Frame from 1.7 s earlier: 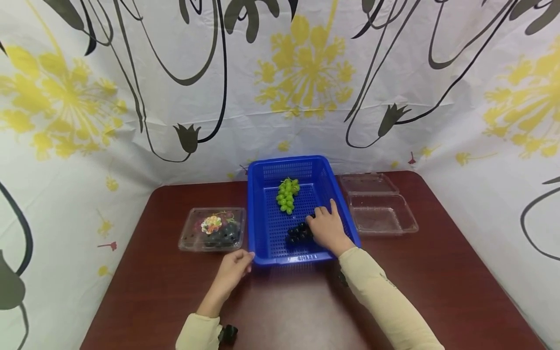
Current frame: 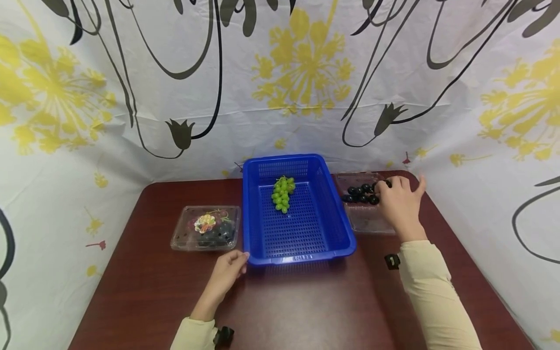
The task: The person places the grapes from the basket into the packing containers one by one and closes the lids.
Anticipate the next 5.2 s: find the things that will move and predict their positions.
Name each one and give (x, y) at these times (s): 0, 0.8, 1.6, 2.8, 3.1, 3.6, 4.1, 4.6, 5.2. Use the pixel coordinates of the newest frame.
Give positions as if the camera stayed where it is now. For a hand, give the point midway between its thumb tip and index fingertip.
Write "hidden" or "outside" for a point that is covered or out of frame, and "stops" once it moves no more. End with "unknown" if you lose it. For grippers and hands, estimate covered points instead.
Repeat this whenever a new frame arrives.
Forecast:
bunch of black grapes: (363, 194) (369, 206) (363, 210) (353, 204) stops
right hand: (386, 196) (386, 211) (381, 212) (381, 184) (362, 166) (324, 152) (302, 169) (293, 183) (288, 187)

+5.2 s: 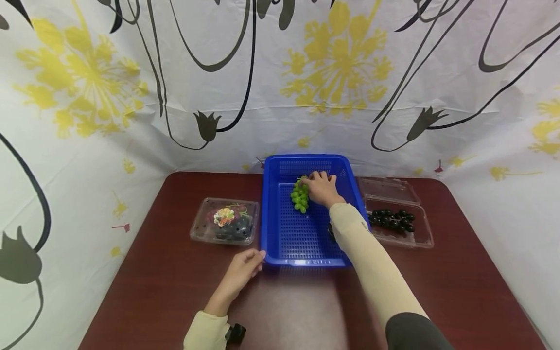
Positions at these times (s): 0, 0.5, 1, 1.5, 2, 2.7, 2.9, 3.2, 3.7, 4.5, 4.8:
bunch of green grapes: (301, 195) (301, 196) (301, 195) (302, 198) (300, 193) (312, 175) (320, 172) (344, 168) (385, 177) (392, 213) (393, 223)
right hand: (310, 187) (309, 186) (311, 188) (313, 189) (313, 187) (325, 173) (335, 170) (359, 166) (402, 177) (411, 215) (409, 223)

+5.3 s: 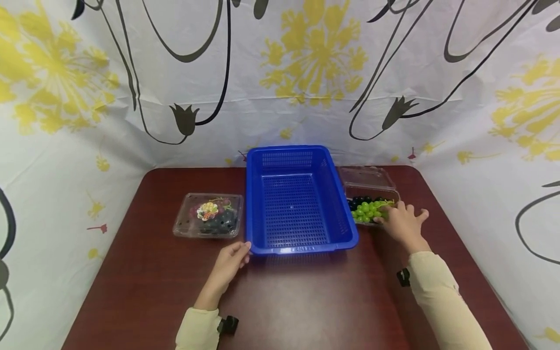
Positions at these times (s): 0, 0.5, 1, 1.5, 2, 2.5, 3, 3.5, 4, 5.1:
bunch of green grapes: (371, 211) (371, 211) (372, 211) (372, 211) (374, 210) (382, 212) stops
left hand: (255, 249) (254, 249) (255, 249) (255, 250) (254, 249) (254, 250) (253, 250) (253, 251) (254, 251) (294, 277)
right hand: (383, 214) (386, 218) (385, 218) (387, 220) (393, 218) (405, 213) (400, 214) (402, 219) (406, 209) (398, 185)

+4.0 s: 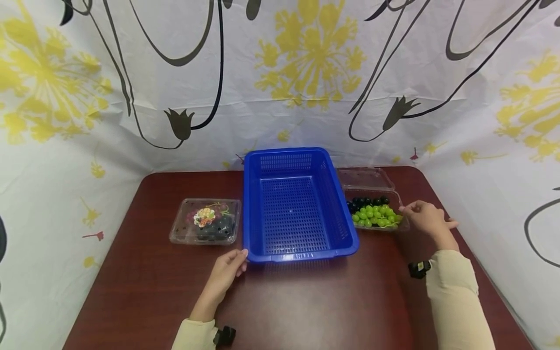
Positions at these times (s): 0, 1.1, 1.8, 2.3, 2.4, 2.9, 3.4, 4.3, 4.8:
left hand: (251, 257) (292, 285) (349, 279) (356, 267) (356, 266) (354, 263) (364, 264) (365, 248) (366, 247)
right hand: (408, 212) (400, 187) (395, 190) (395, 192) (395, 193) (400, 191) (410, 177) (434, 192) (432, 210)

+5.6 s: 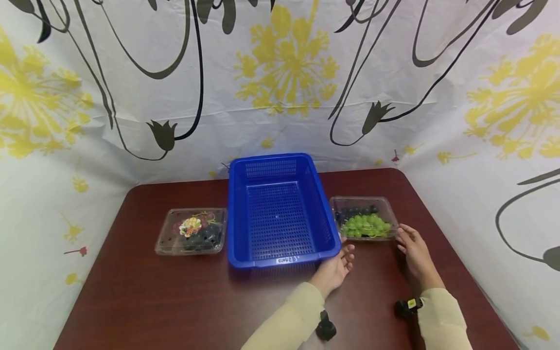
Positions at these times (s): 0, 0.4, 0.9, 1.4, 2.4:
left hand: (352, 240) (351, 236) (352, 238) (355, 239) (380, 264)
right hand: (404, 226) (402, 231) (398, 234) (402, 231) (408, 238)

